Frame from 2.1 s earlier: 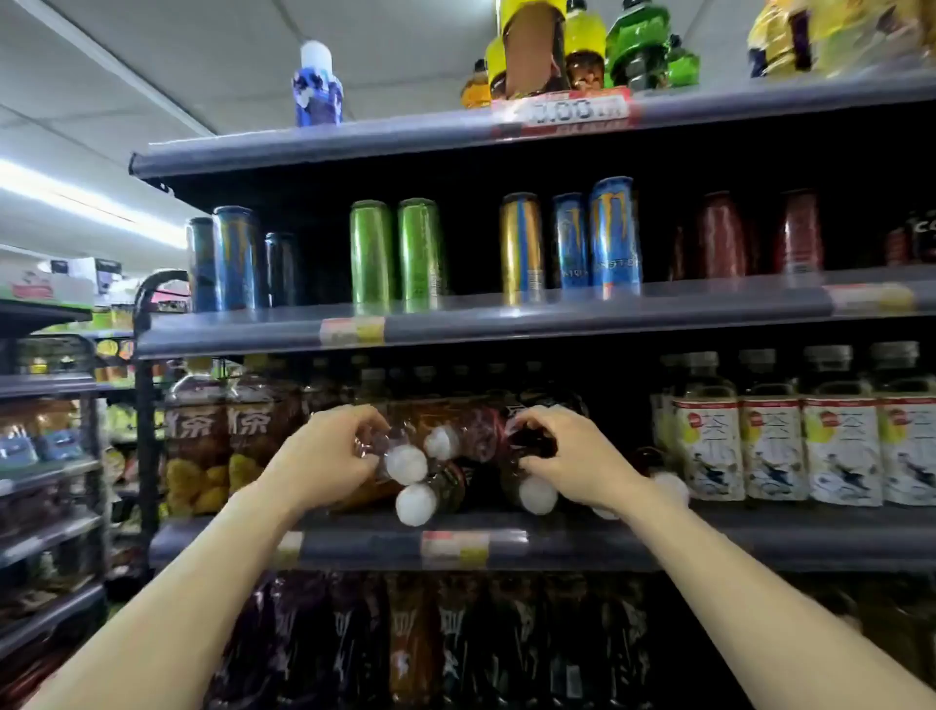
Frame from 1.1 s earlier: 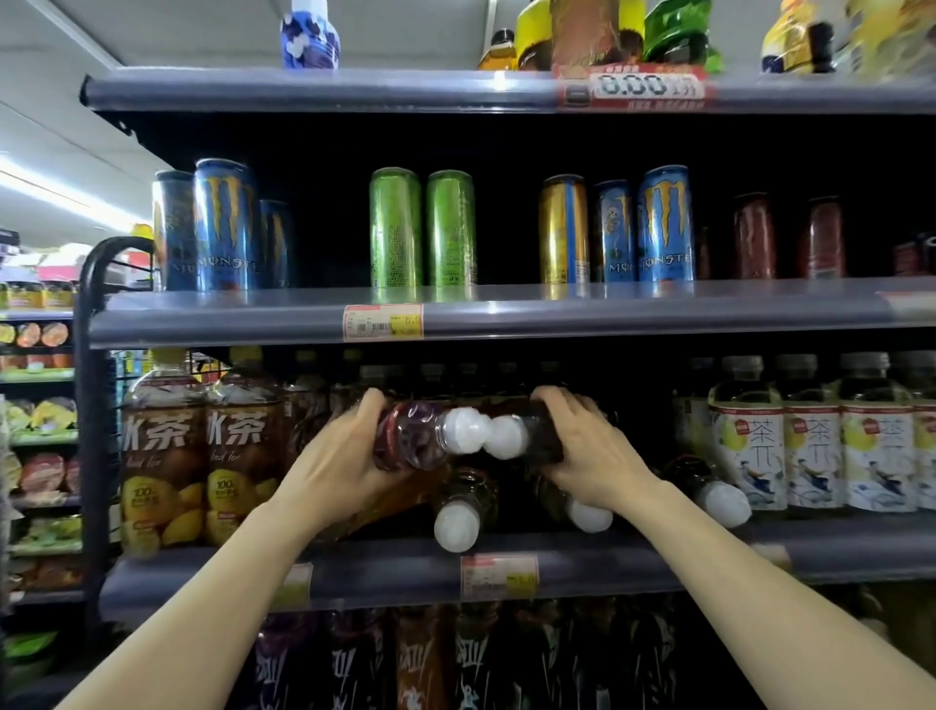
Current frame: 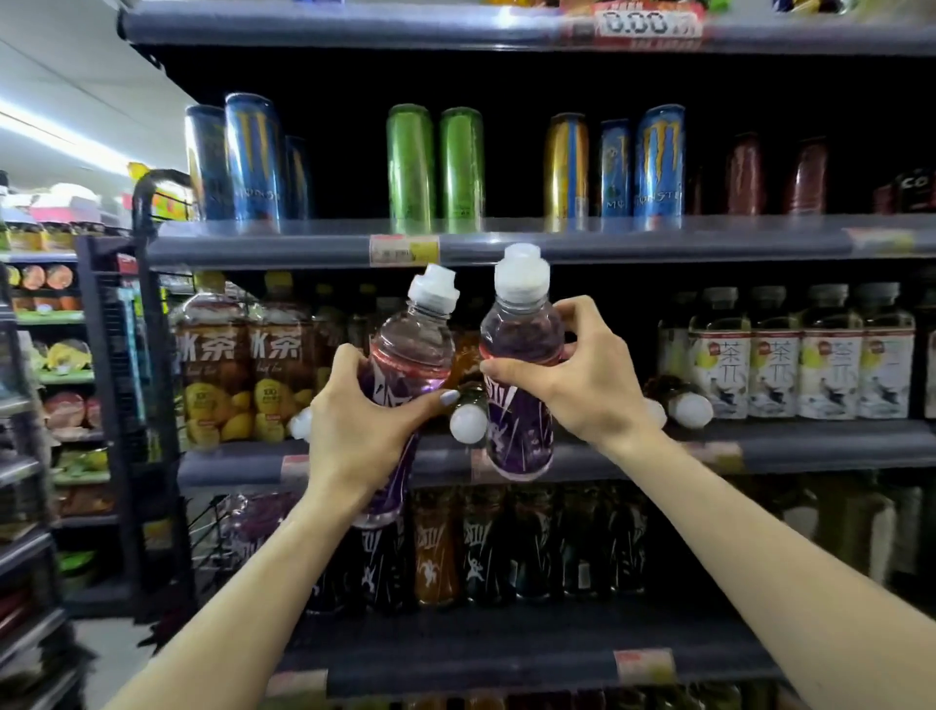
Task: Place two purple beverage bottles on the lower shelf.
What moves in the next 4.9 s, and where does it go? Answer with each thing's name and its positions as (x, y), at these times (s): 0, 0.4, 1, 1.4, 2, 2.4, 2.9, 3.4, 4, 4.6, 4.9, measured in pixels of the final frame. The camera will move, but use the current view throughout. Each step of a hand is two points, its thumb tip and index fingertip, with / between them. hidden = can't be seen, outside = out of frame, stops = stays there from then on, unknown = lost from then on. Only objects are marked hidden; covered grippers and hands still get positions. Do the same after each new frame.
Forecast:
purple drink bottle with white cap: (398, 404) (372, 484) (341, 644) (288, 626) (258, 574) (258, 567) (262, 570) (251, 568) (238, 573) (256, 571) (256, 571)
purple drink bottle with white cap: (521, 378) (513, 475) (459, 640) (409, 612) (333, 564) (320, 559) (330, 562) (303, 565) stops
left hand: (457, 394)/(386, 383) (420, 455)/(363, 453) (384, 618)/(333, 614) (325, 585)/(272, 600) (291, 534)/(246, 540) (291, 538)/(243, 544) (284, 571)/(248, 545) (271, 573)/(237, 549) (265, 575)/(216, 541) (294, 539)/(278, 507) (360, 440)/(356, 410)
right hand: (483, 367)/(537, 322) (482, 432)/(536, 409) (425, 603)/(475, 571) (380, 571)/(424, 557) (310, 515)/(339, 516) (307, 525)/(321, 507) (306, 563)/(365, 495) (290, 565)/(333, 503) (294, 563)/(329, 512) (348, 544)/(344, 518) (407, 485)/(401, 460)

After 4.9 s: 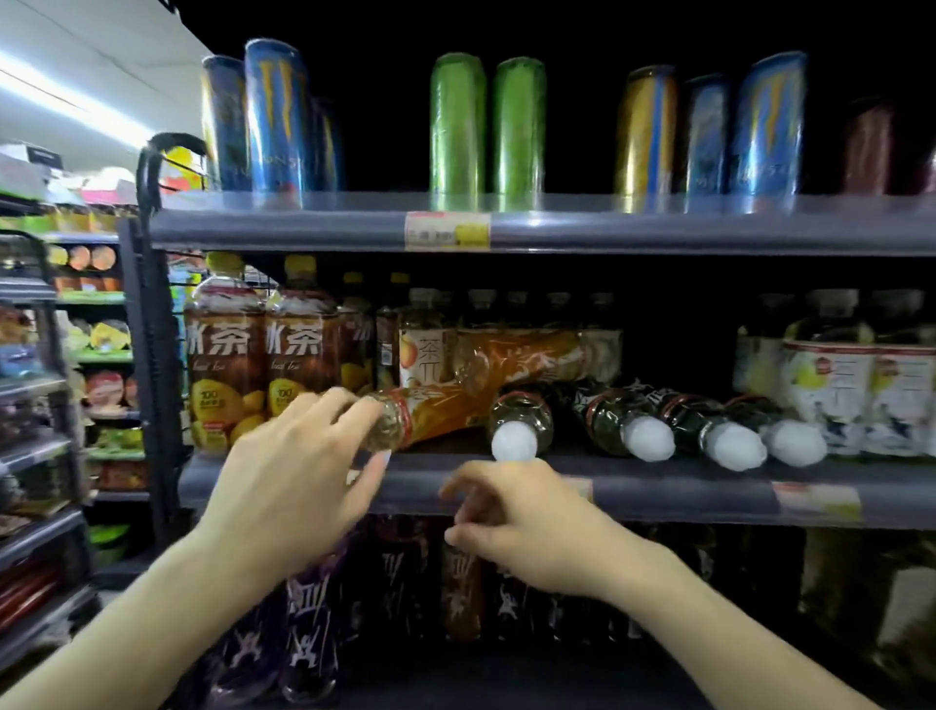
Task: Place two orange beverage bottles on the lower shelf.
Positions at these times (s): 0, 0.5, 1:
left hand: (384, 465)/(380, 427) (435, 421)/(416, 368) (415, 450)/(393, 372)
right hand: (439, 526)/(431, 490) (540, 374)/(519, 337) (545, 381)/(518, 323)

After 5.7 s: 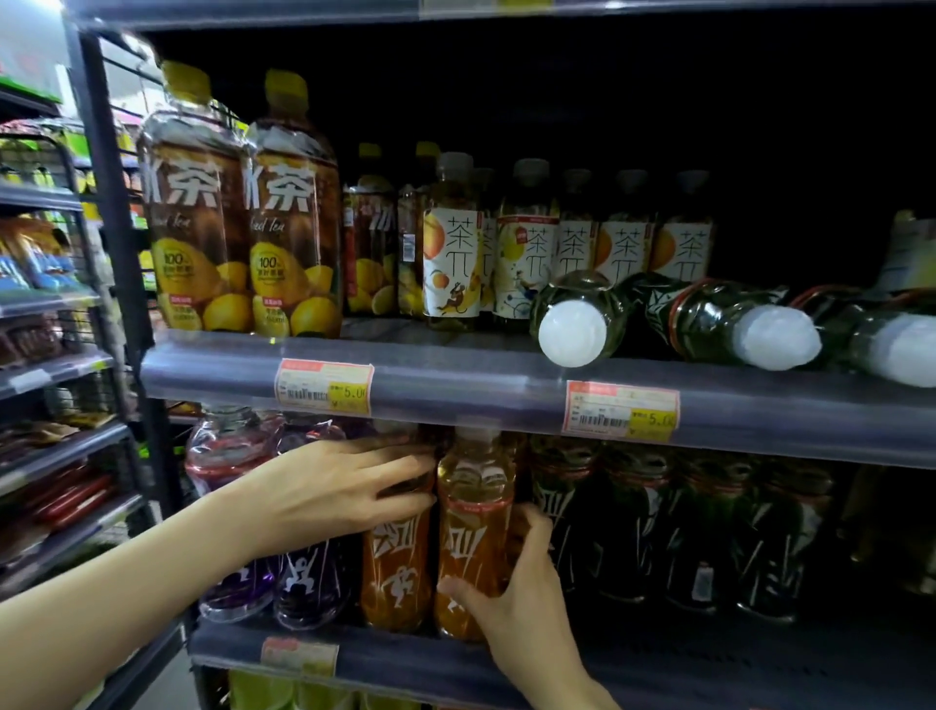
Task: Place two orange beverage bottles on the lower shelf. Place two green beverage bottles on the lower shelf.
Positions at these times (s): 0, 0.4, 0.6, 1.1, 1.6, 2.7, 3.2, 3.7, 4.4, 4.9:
orange drink bottle with white cap: hidden (478, 537) (482, 503) stops
green drink bottle with white cap: (582, 312) (582, 312) (582, 312) (582, 312) (584, 308) (582, 200) (596, 205) (620, 232) (644, 425) (620, 587)
green drink bottle with white cap: (709, 319) (709, 319) (709, 319) (709, 319) (708, 309) (736, 226) (724, 243) (793, 236) (894, 435) (764, 628)

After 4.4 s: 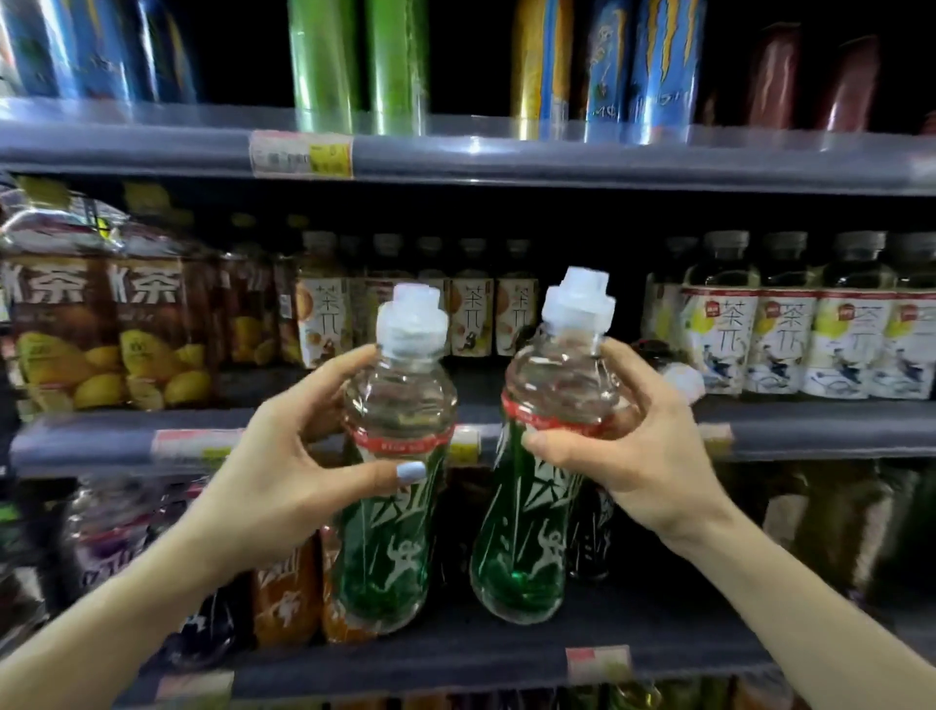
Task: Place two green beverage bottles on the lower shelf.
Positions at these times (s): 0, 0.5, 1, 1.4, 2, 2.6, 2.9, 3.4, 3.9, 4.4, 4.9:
green drink bottle with white cap: (392, 476) (426, 570) (435, 557) (433, 562) (422, 551) (416, 554) (418, 554) (415, 551) (422, 549) stops
green drink bottle with white cap: (544, 461) (525, 582) (509, 553) (535, 549) (505, 548) (479, 550) (485, 546) (491, 545) stops
left hand: (425, 476)/(400, 344) (452, 602)/(414, 497) (453, 573)/(430, 495) (452, 589)/(434, 498) (446, 536)/(419, 470) (434, 533)/(400, 465) (433, 538)/(398, 474) (434, 539)/(397, 470) (455, 526)/(419, 454) (598, 410)/(611, 352) (602, 401)/(630, 345)
right hand: (526, 446)/(544, 349) (496, 602)/(541, 506) (485, 570)/(519, 500) (515, 575)/(535, 495) (485, 515)/(508, 465) (463, 521)/(489, 461) (463, 531)/(492, 461) (483, 537)/(505, 459) (502, 533)/(515, 458) (670, 448)/(654, 411) (665, 402)/(643, 357)

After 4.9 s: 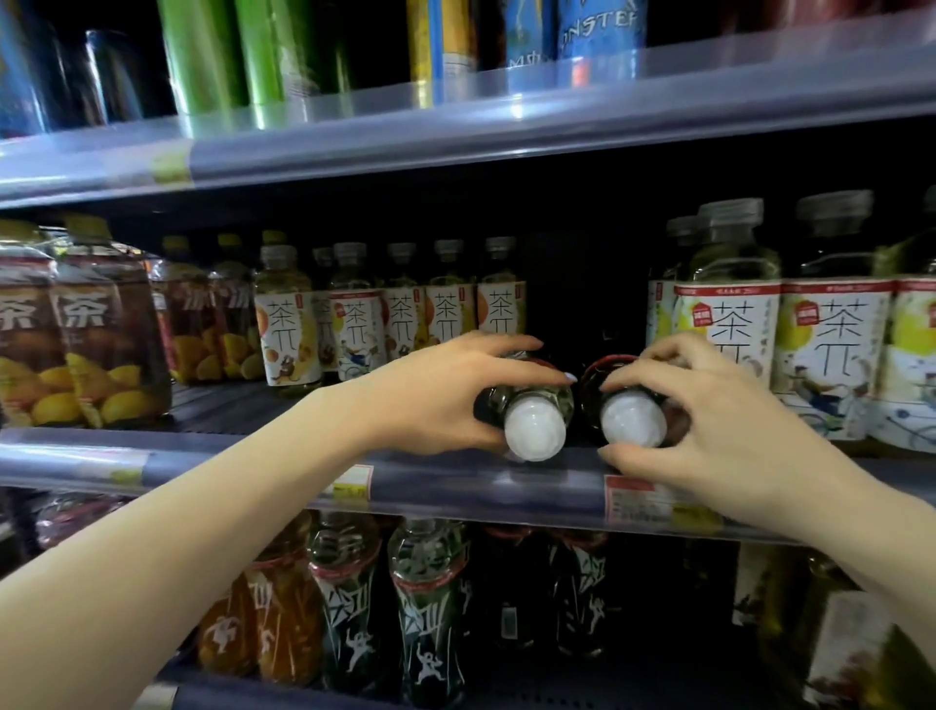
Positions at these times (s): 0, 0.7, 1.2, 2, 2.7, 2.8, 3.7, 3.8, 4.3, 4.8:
green drink bottle with white cap: (526, 403) (462, 333) (409, 308) (404, 307) (427, 300) (430, 298) (353, 558) (362, 629) outside (565, 655)
green drink bottle with white cap: (622, 400) (559, 322) (539, 307) (533, 309) (543, 294) (543, 294) (503, 573) (500, 661) outside (662, 661)
left hand: (530, 442)/(575, 367) (461, 317)/(472, 264) (386, 234)/(400, 194) (360, 192)/(334, 133) (459, 313)/(420, 242) (465, 326)/(422, 240) (405, 598)/(390, 459) (416, 656)/(399, 507) outside/(460, 650) (573, 626)/(525, 552)
right hand: (598, 451)/(590, 384) (558, 265)/(553, 252) (549, 176)/(548, 187) (477, 241)/(531, 151) (478, 304)/(569, 141) (481, 309)/(578, 170) (483, 649)/(516, 446) outside/(509, 510) outside/(544, 671) (620, 641)/(605, 547)

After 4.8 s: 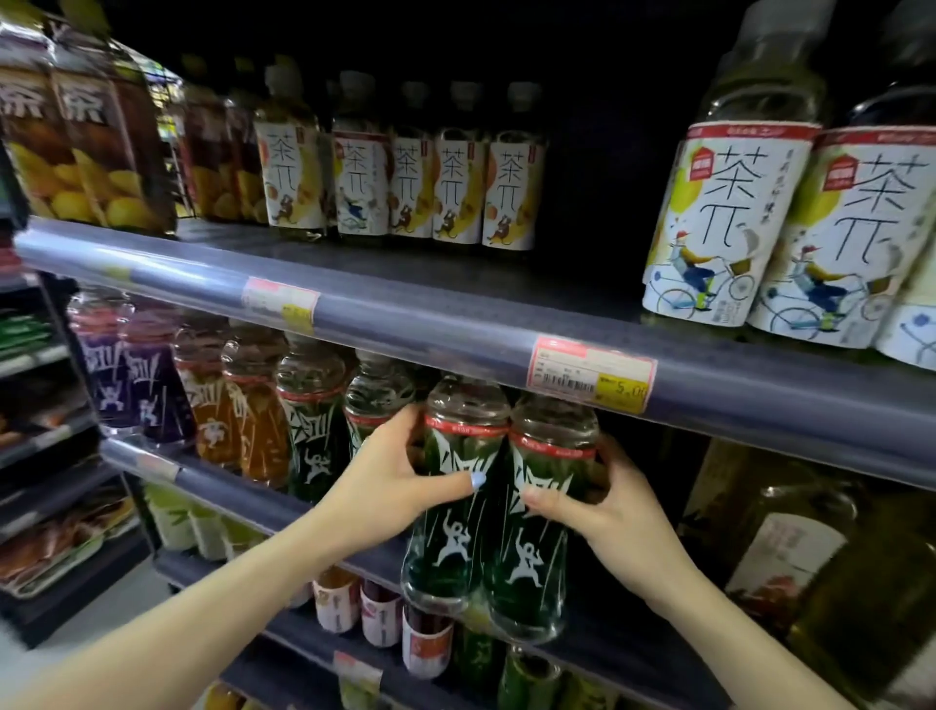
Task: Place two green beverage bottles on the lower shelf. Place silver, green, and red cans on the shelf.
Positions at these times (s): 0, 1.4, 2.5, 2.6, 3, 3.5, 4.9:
green drink bottle with white cap: (456, 490) (453, 465) (746, 603) (746, 603) hidden hidden hidden
green drink bottle with white cap: (541, 512) (529, 488) (748, 586) (748, 586) hidden hidden hidden
left hand: (485, 478)/(465, 412) (466, 469)/(420, 472) outside outside outside outside outside
right hand: (518, 495)/(543, 422) (482, 496)/(531, 438) outside outside outside outside outside

